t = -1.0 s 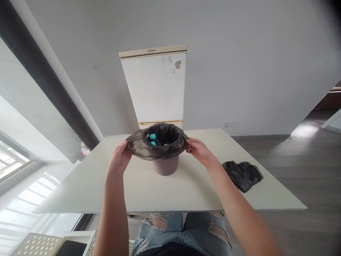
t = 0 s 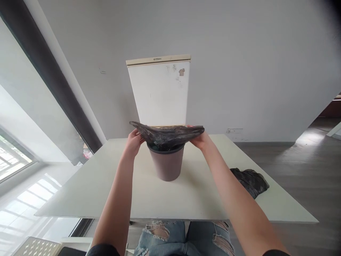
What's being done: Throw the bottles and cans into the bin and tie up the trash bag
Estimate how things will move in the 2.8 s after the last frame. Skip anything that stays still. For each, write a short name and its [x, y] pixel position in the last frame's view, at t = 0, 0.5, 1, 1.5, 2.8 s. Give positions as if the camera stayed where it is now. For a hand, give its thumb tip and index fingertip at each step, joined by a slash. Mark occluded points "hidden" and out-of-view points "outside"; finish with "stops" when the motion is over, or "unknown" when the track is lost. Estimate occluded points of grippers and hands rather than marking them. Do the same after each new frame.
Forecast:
black trash bag filled with bottles and cans: [166, 137] [165, 138] [166, 138] [167, 138] [166, 145]
left hand: [148, 132]/[146, 128] [124, 138]/[121, 135] [136, 127]/[142, 125] [147, 121]/[154, 121] [167, 135]/[161, 140]
right hand: [188, 126]/[189, 125] [207, 125]/[208, 123] [193, 128]/[190, 123] [184, 120]/[182, 118] [167, 135]/[170, 140]

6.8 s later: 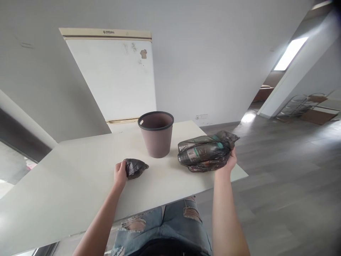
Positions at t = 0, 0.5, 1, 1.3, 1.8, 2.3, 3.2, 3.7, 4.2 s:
black trash bag filled with bottles and cans: [206, 153] [200, 158] [203, 157] stops
empty black trash bag: [135, 168] [141, 171] [140, 170] [134, 167] [109, 151] [116, 113] [116, 98] [122, 108] [109, 104]
small mauve plastic bin: [157, 135] [157, 135] [157, 135] [157, 135] [145, 141] [136, 147] stops
left hand: [127, 160]/[125, 169] [134, 164]/[129, 172] [131, 163]/[127, 171] [122, 163]/[121, 172] [93, 154]/[101, 160] [107, 110]/[107, 120] [86, 105]/[85, 111] [114, 113]/[106, 103] [75, 105]/[73, 106]
right hand: [232, 144]/[226, 143] [222, 148]/[224, 150] unknown

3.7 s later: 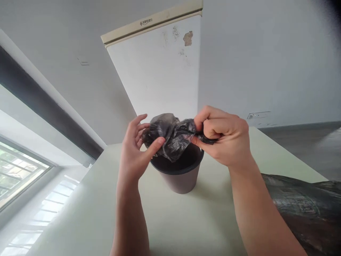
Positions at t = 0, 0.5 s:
empty black trash bag: [172, 135] [151, 128]
left hand: [156, 135]/[146, 120] [109, 129]/[107, 130]
right hand: [189, 136]/[222, 140] [192, 149]/[189, 148]

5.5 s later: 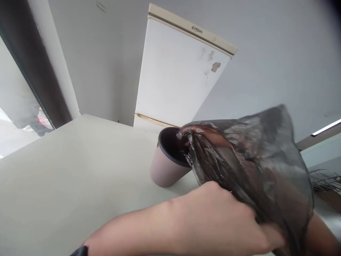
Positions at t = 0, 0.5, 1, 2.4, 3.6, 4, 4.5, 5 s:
empty black trash bag: [248, 164] [182, 141] [188, 154] [175, 147] [177, 150] [178, 152] [176, 153] [174, 152]
left hand: [252, 231]/[272, 242] [159, 139]/[158, 126] [177, 140]/[184, 137] [145, 146]/[144, 147] [142, 160]/[149, 158] [140, 162]/[147, 161] [143, 163]/[151, 155] [152, 157]/[149, 151]

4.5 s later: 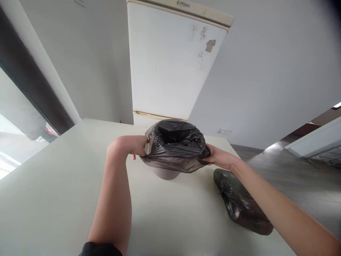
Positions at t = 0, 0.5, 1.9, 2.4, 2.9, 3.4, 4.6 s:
left hand: [141, 159]/[151, 151] [151, 153]/[149, 146] [148, 156]/[146, 152] [142, 150]/[142, 146] [143, 123]/[143, 119] [166, 123]/[169, 121] [166, 153]/[167, 131]
right hand: [199, 162]/[193, 147] [197, 148]/[195, 142] [157, 143]/[158, 138] [169, 144]/[171, 138] [175, 113]/[176, 118] [190, 128]/[186, 122] [196, 164]/[185, 161]

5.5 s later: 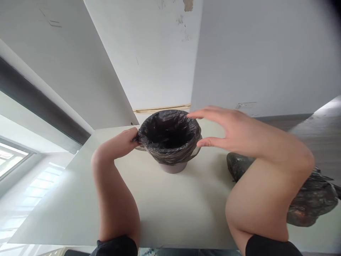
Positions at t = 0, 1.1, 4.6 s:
empty black trash bag: [169, 137] [170, 137] [253, 112]
left hand: [145, 140]/[145, 141] [148, 153]/[150, 145] [219, 161]/[222, 158]
right hand: [196, 142]/[188, 118] [206, 140]/[201, 140] unknown

